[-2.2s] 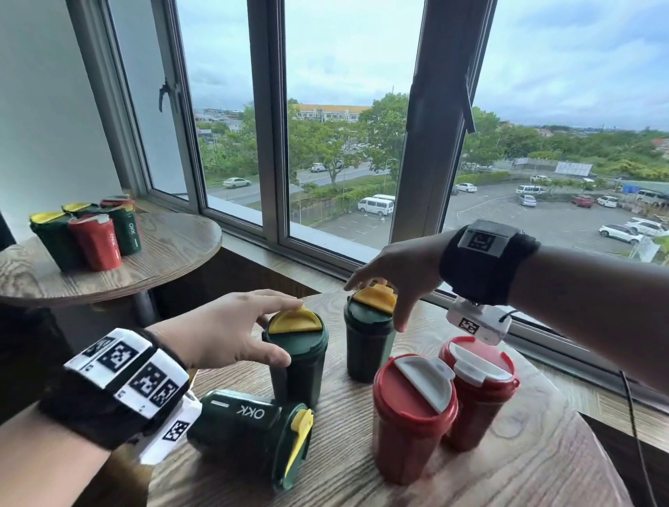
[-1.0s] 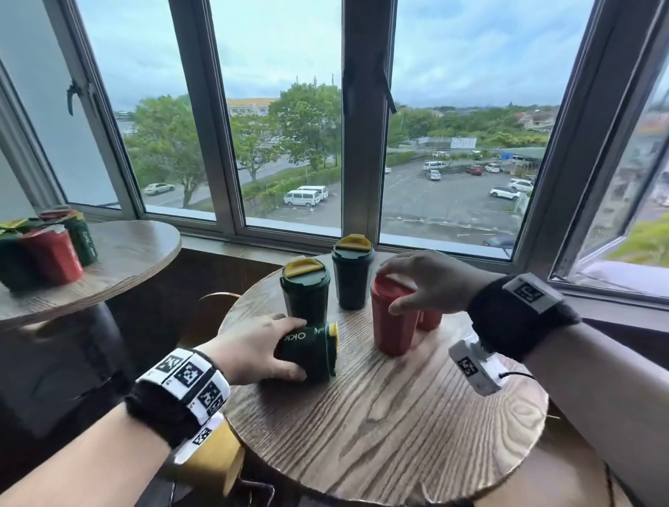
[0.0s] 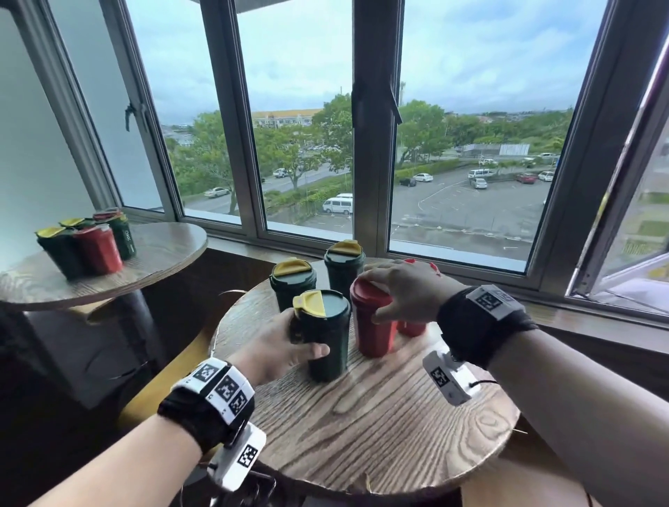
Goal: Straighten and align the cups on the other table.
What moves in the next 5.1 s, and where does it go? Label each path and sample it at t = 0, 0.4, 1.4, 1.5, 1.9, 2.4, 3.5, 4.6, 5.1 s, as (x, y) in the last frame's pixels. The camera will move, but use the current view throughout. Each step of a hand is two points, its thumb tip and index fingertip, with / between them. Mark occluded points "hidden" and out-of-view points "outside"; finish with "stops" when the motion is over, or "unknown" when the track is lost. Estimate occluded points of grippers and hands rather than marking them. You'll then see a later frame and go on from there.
red cup with grey flap: (374, 317) (374, 317) (389, 327) (384, 328) stops
red cup with grey flap: (414, 319) (414, 319) (414, 319) (414, 319) (414, 319) (414, 319) (421, 287) (425, 285) (427, 289)
left hand: (332, 357)/(318, 327) (286, 274)/(284, 278) (328, 317)/(327, 295) (329, 313)/(329, 293) (332, 312)/(339, 282) (332, 310)/(338, 279) (337, 275)/(346, 237) (287, 295)/(309, 262) (294, 287)/(306, 261)
right hand: (375, 317)/(360, 277) (369, 313)/(358, 281) (370, 319)/(385, 289) (370, 318)/(385, 290) (368, 322)/(385, 295) (361, 329)/(383, 298) (398, 286)/(402, 259) (421, 285)/(395, 262) (405, 270)/(418, 262)

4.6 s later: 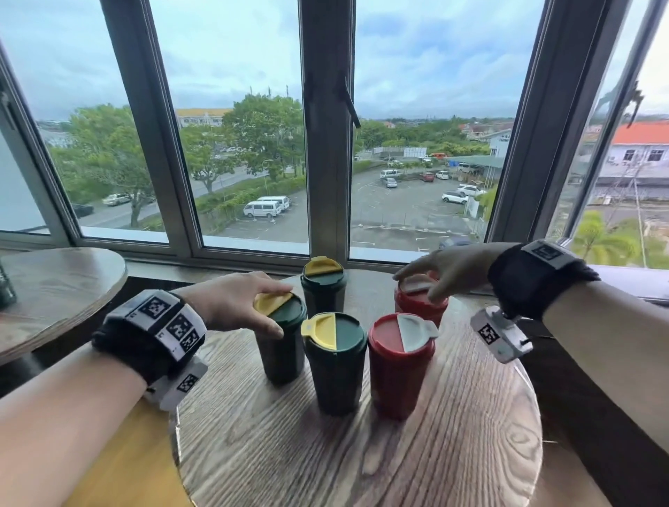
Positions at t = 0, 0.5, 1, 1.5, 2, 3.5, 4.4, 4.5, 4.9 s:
green cup with yellow flap: (280, 338) (282, 337) (280, 334) (270, 329) (272, 328) (335, 305) (339, 303) stops
green cup with yellow flap: (324, 289) (324, 289) (324, 289) (324, 283) (331, 265) stops
red cup with grey flap: (420, 300) (422, 303) (424, 306) (424, 306) (424, 306) (387, 305) (391, 303) stops
left hand: (285, 341)/(292, 290) (295, 329)/(286, 288) (292, 332)/(295, 286) (291, 330)/(293, 281) (276, 336)/(285, 277) (321, 290)/(316, 300) (328, 285)/(326, 298) stops
right hand: (431, 304)/(393, 280) (407, 289)/(411, 276) (329, 279)/(317, 253) (323, 281)/(316, 255) (338, 252)/(334, 228) (404, 291)/(397, 294) (410, 286)/(397, 288) (410, 286)/(398, 290) (396, 247)/(411, 238)

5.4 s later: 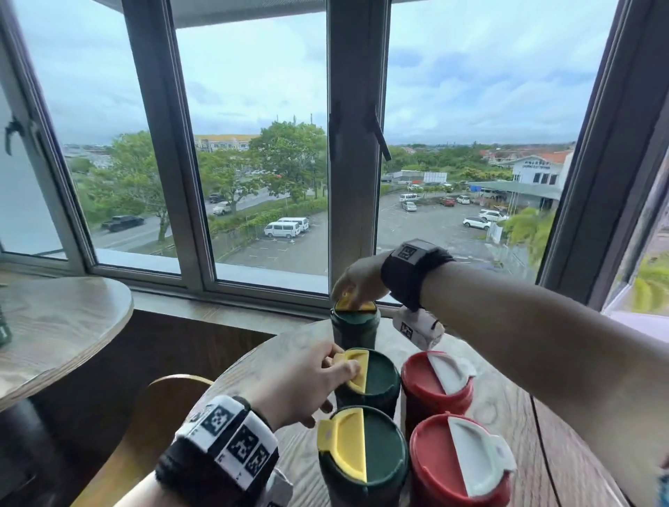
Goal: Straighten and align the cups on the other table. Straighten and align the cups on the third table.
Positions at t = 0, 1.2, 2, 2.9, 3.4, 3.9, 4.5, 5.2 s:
green cup with yellow flap: (355, 325) (394, 341) (397, 340) (397, 342) (397, 342) (397, 342) hidden hidden
left hand: (358, 359)/(348, 369) (355, 357)/(352, 363) (355, 358)/(348, 366) (334, 363)/(323, 358) outside unknown
right hand: (351, 309)/(335, 300) (398, 314)/(373, 321) (403, 318)/(379, 320) (421, 340)/(402, 305) outside unknown

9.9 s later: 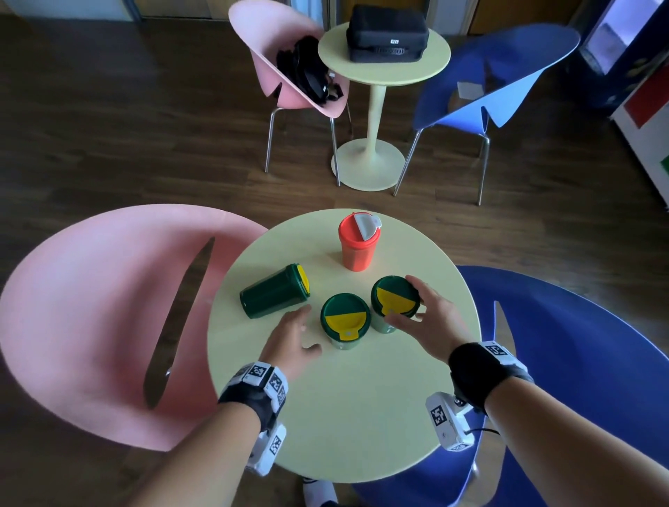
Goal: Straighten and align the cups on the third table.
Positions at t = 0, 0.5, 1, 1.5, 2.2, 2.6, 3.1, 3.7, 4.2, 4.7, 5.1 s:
green cup with yellow flap: (393, 302) (393, 302) (394, 301) (393, 302) (392, 301) (395, 308) (393, 314) (385, 317) stops
green cup with yellow flap: (275, 292) (290, 283) (301, 261) (310, 273) (311, 271) (311, 271) (311, 271) (311, 271) (311, 271) (312, 272) (313, 276)
left hand: (321, 349)/(311, 309) (302, 300)/(286, 259) (310, 283)/(291, 238) (324, 293)/(293, 253) (357, 319)/(330, 284) (344, 337)/(329, 292) (332, 310)/(324, 300) (326, 310)/(324, 295) (301, 276)/(301, 276) (307, 260)/(304, 243) (303, 261)/(297, 253)
right hand: (388, 316)/(406, 277) (388, 318)/(405, 277) (387, 318)/(406, 277) (388, 317)/(406, 277) (383, 313)/(407, 275) (406, 323)/(387, 274) (408, 302)/(401, 307) (399, 305)/(397, 315) (395, 301)/(398, 311) (376, 221)/(386, 212) (376, 222)/(372, 221)

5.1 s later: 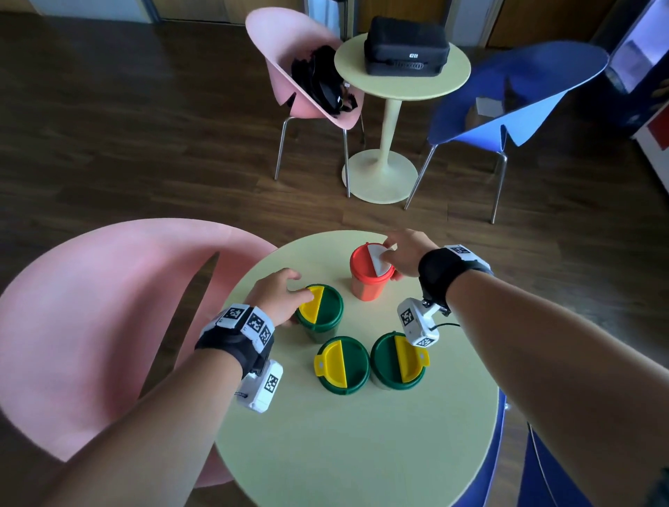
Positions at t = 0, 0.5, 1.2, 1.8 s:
green cup with yellow flap: (320, 312) (340, 313) stops
red cup with grey flap: (371, 271) (387, 307) stops
left hand: (310, 294)/(304, 283) (326, 303)/(330, 305) (328, 305)/(326, 306) (334, 306)/(324, 311)
right hand: (389, 255)/(385, 251) (405, 289)/(397, 286) (404, 298)/(397, 291) (408, 295)/(402, 293)

